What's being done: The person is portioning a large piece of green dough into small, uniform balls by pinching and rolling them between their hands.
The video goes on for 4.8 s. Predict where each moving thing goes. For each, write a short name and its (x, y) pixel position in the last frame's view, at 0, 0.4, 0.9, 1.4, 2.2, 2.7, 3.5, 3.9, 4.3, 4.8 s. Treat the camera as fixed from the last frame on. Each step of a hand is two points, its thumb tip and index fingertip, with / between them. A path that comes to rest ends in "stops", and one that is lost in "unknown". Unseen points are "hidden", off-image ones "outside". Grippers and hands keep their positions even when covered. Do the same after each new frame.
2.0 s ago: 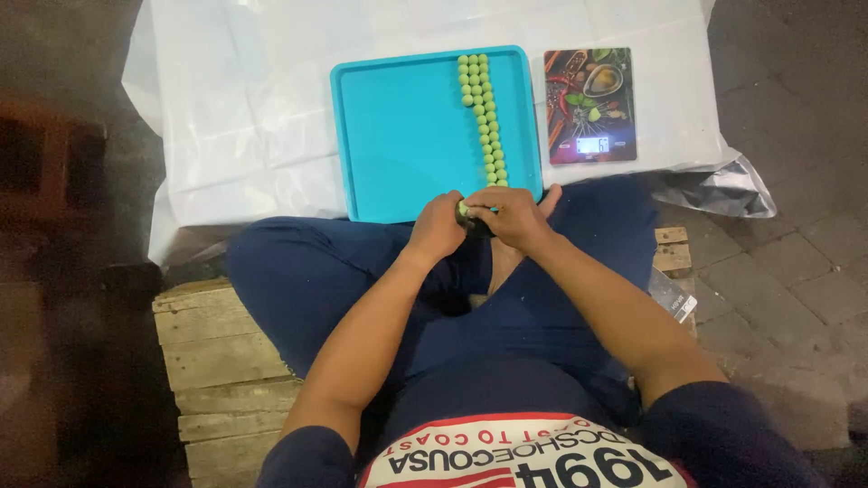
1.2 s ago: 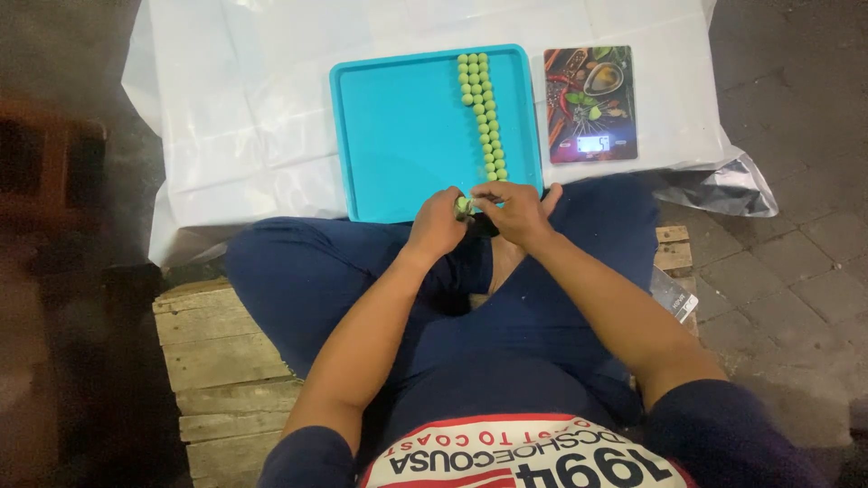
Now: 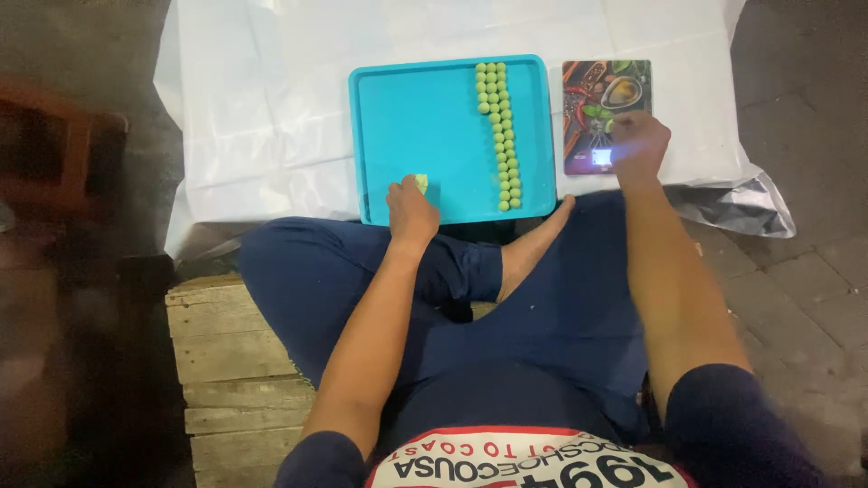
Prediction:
large lump of green dough: (419, 183) (408, 177) (372, 169) (369, 175) stops
small piece of green dough: (610, 125) (603, 129) (589, 144) (492, 221) (487, 226) (491, 228) stops
left hand: (421, 205)/(412, 181) (409, 198)/(402, 172) (414, 185)/(385, 158) (422, 187)/(397, 159) (471, 228)/(474, 201) (484, 229)/(490, 206) (489, 222)/(498, 202) (499, 219)/(503, 201) (487, 220)/(497, 208) (490, 224)/(494, 215)
right hand: (619, 126)/(614, 123) (615, 133)/(609, 131) (590, 143)/(589, 140) (495, 221)/(489, 212) (485, 227)/(483, 214) (487, 215)/(490, 221) (493, 211)/(487, 226) (490, 215)/(491, 234) (494, 216)/(487, 225) (495, 213)/(485, 225)

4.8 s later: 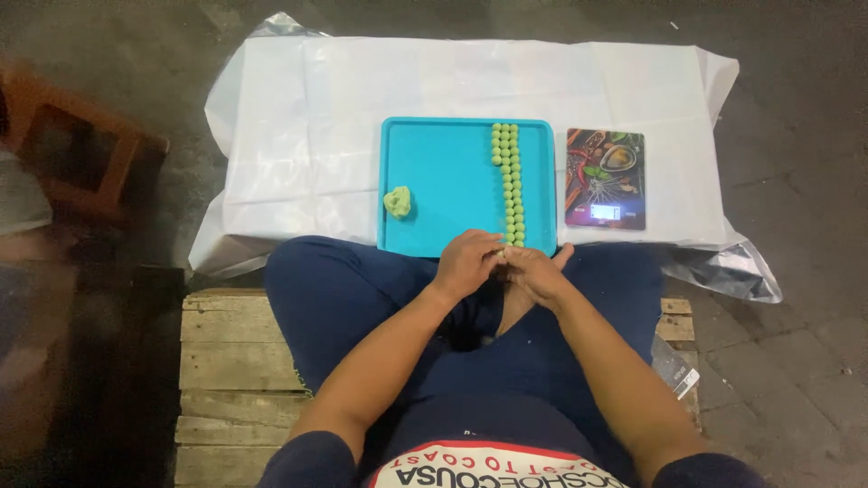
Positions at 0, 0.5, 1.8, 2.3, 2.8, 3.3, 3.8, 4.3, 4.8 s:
left hand: (498, 254)/(502, 247) (498, 254)/(501, 247) (440, 212)/(505, 208) (435, 215)/(498, 213) (450, 210)/(494, 219) (446, 213)/(506, 221) (440, 213)/(505, 215) stops
right hand: (503, 247)/(492, 258) (504, 249)/(495, 262) (439, 346)/(436, 258) (455, 321)/(474, 242) (467, 283)/(479, 231) (472, 281)/(476, 228) (462, 300)/(471, 232) (455, 322)/(465, 241) (459, 302)/(466, 236)

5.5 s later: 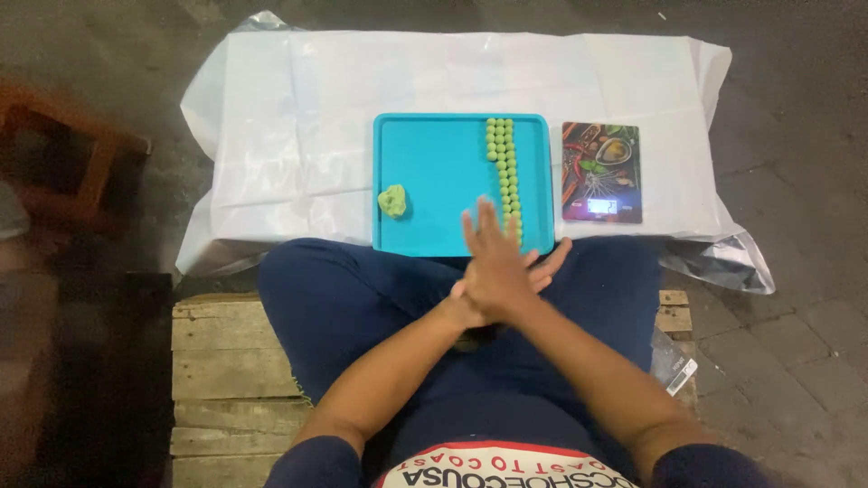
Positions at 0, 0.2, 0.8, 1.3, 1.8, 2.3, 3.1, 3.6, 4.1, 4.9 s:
left hand: (486, 261)/(536, 248) (440, 210)/(499, 209) (427, 212)/(497, 212) (434, 213)/(499, 210) (434, 277)/(462, 226) (436, 285)/(465, 219) (444, 210)/(509, 215) (435, 205)/(489, 216) (425, 211)/(492, 203) (476, 254)/(523, 234)
right hand: (445, 296)/(466, 216) (441, 333)/(440, 249) (452, 309)/(460, 235) (446, 326)/(451, 244) (446, 308)/(460, 231) (445, 299)/(461, 225) (456, 270)/(485, 198) (454, 280)/(473, 218) (449, 317)/(457, 237) (453, 277)/(478, 199)

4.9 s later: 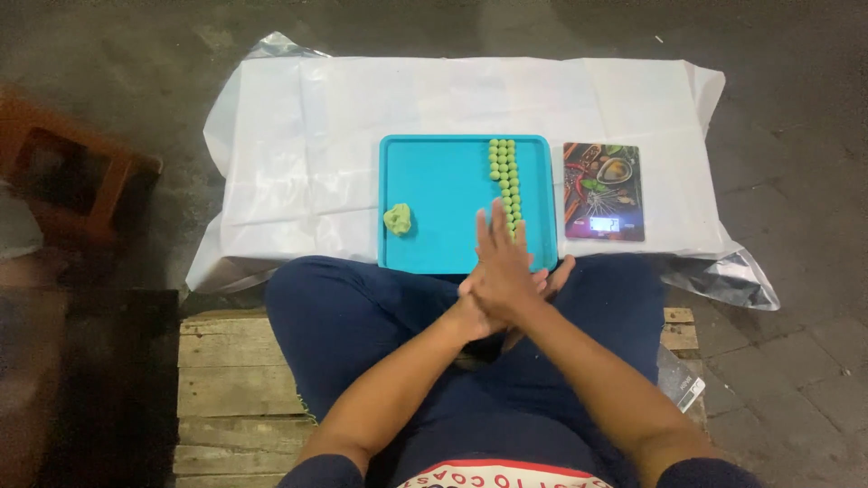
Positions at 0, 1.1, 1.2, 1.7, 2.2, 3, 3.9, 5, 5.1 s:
left hand: (477, 266)/(524, 247) (475, 267)/(497, 235) (437, 255)/(481, 229) (456, 310)/(466, 240) (456, 283)/(507, 237) (452, 226)/(518, 239) (451, 230)/(510, 230) (443, 289)/(470, 240) (439, 222)/(507, 221)
right hand: (455, 289)/(479, 213) (458, 303)/(476, 230) (449, 329)/(456, 253) (460, 317)/(471, 239) (444, 344)/(450, 254) (461, 301)/(483, 231) (443, 347)/(452, 257) (456, 319)/(463, 244) (455, 325)/(462, 248)

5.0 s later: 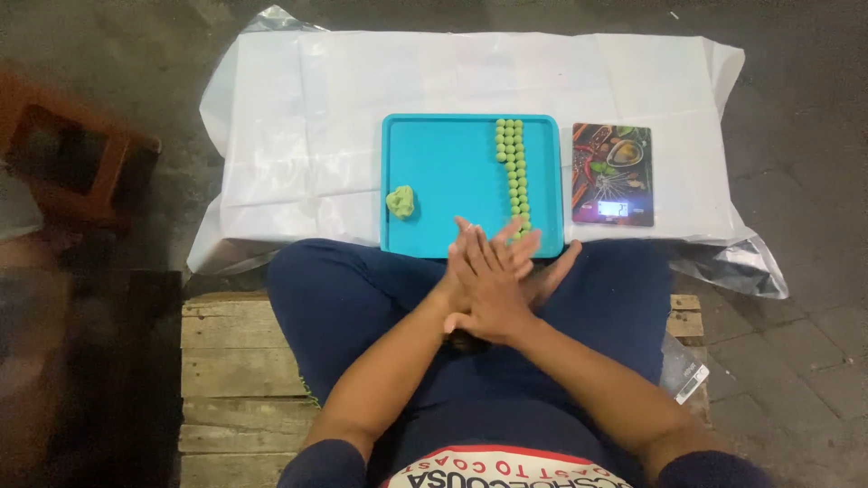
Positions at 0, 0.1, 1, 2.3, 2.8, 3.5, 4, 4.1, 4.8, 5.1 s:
left hand: (444, 280)/(473, 231) (442, 212)/(511, 212) (454, 294)/(475, 216) (442, 213)/(507, 205) (466, 254)/(497, 213) (445, 211)/(515, 213) (435, 209)/(507, 206) (450, 214)/(517, 220) (474, 229)/(535, 243) (439, 209)/(503, 204)
right hand: (457, 310)/(466, 235) (455, 316)/(465, 238) (452, 295)/(471, 218) (446, 320)/(450, 239) (455, 317)/(461, 235) (463, 275)/(480, 215) (457, 309)/(462, 233) (467, 280)/(483, 210) (478, 245)/(493, 196) (454, 322)/(460, 243)

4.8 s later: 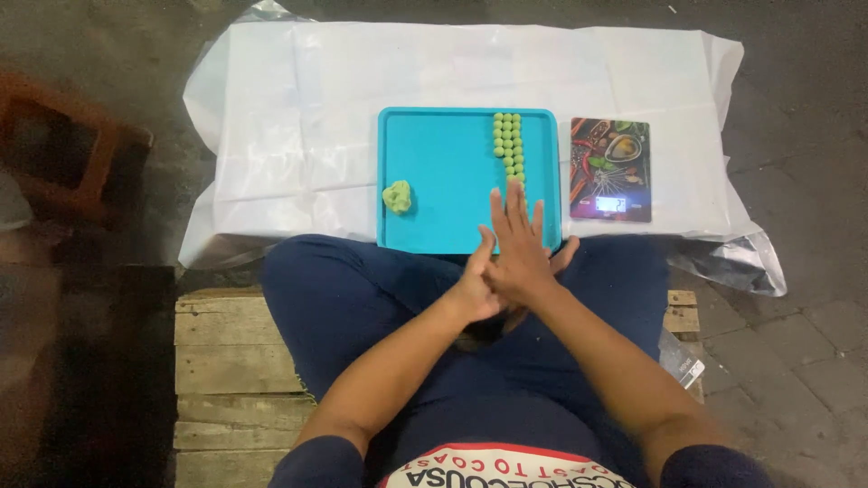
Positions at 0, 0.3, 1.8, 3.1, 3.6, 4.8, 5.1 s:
small piece of green dough: hidden hidden hidden (483, 239) (474, 243) (501, 166) (503, 163)
left hand: (475, 224)/(537, 238) (439, 204)/(504, 199) (499, 239)/(515, 209) (434, 197)/(513, 195) (432, 197)/(506, 193) (423, 199)/(467, 188) (435, 198)/(471, 192)
right hand: (479, 241)/(494, 190) (454, 318)/(460, 238) (452, 282)/(472, 208) (515, 225)/(508, 184) (481, 258)/(472, 230) (498, 170)/(504, 161) (497, 168)/(506, 158)

